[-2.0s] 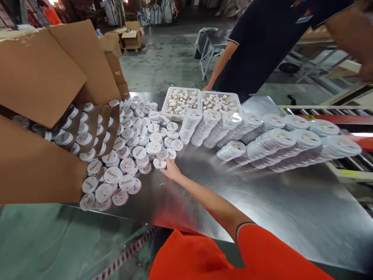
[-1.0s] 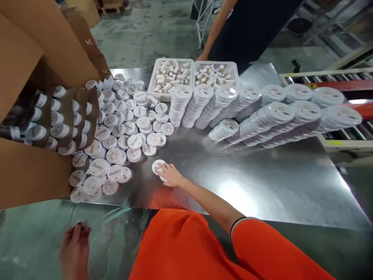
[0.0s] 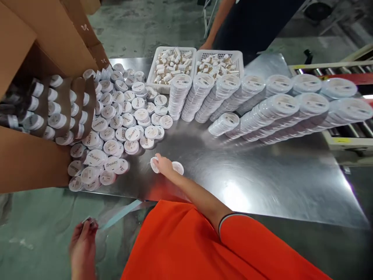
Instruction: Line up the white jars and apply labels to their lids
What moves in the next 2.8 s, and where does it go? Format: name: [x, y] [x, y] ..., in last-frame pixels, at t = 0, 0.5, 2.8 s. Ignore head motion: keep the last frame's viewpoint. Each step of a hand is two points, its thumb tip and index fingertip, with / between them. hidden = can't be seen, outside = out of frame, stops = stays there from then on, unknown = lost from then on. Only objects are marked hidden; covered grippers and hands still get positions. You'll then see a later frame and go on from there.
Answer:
strip of label stickers: [114, 219] [117, 210] hidden
left hand: [91, 220]/[85, 224] [100, 212]/[98, 213] unknown
right hand: [154, 160]/[157, 159] [155, 171]/[155, 159] [157, 140]/[160, 127]

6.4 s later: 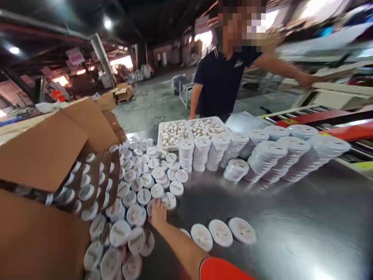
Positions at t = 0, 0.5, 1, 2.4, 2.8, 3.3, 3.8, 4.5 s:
white round jar: [153, 207] [200, 217] [273, 230] [264, 233] stops
right hand: [152, 220]/[154, 200] [196, 227]/[204, 209] [267, 233]/[279, 226] outside outside [286, 259]/[284, 264] [284, 235]/[288, 243] [269, 235]/[274, 240]

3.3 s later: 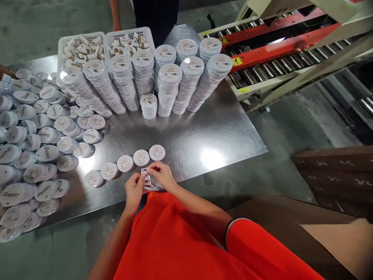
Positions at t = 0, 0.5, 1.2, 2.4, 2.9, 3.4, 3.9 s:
strip of label stickers: [148, 180] [138, 187] [159, 180] [151, 176] [149, 182] stops
left hand: [145, 173]/[143, 183] [126, 177]/[127, 183] [158, 170]/[161, 170] [147, 168]/[150, 172] [144, 173]/[145, 179] [146, 174]/[148, 177] [145, 172]/[148, 173]
right hand: [146, 170]/[147, 172] [167, 151]/[169, 154] [163, 152]/[164, 154] [149, 170]/[149, 167] [145, 172]/[147, 173] [147, 156]/[148, 158] [147, 157]/[148, 160]

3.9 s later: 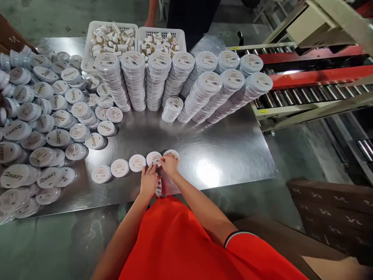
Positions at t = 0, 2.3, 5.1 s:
strip of label stickers: [159, 187] [141, 189] hidden
left hand: [157, 176]/[160, 177] [139, 179]/[140, 183] [98, 192]/[98, 180]
right hand: [161, 160]/[160, 163] [144, 162]/[143, 165] unknown

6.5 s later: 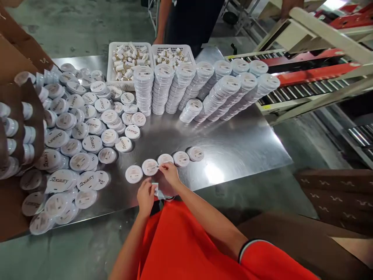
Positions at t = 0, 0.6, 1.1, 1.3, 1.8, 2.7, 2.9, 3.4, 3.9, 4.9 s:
strip of label stickers: [159, 192] [162, 194] [161, 195] [161, 195] [150, 191] [143, 202] [147, 201] [145, 200] stops
left hand: [154, 183]/[154, 190] [154, 183]/[157, 182] [153, 183]/[157, 184] [153, 183]/[157, 184] [144, 183]/[144, 187] [134, 190]/[134, 196] [140, 190]/[140, 194] [140, 189]/[142, 192] [140, 189]/[142, 192] [138, 186]/[139, 182]
right hand: [160, 168]/[159, 170] [157, 167]/[156, 170] [152, 167]/[157, 167] [156, 165]/[157, 164] [146, 183]/[146, 180] [142, 175]/[142, 178] [143, 173]/[142, 176] [141, 172]/[141, 174] [141, 171]/[141, 173] [186, 163]/[187, 153]

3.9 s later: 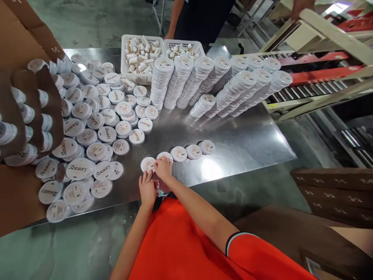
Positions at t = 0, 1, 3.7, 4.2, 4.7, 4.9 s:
white round jar: [207, 147] [209, 147] [195, 151] [197, 150] [184, 152] [184, 150]
strip of label stickers: [161, 191] [161, 189] [158, 204] [162, 201] [166, 198] [181, 177]
left hand: [155, 180]/[157, 184] [154, 178]/[154, 175] [142, 205]/[143, 209] unknown
right hand: [156, 163]/[155, 165] [200, 156]/[201, 147] [196, 160]/[198, 151] [198, 157]/[200, 151] [185, 165]/[185, 152] [205, 147]/[198, 143]

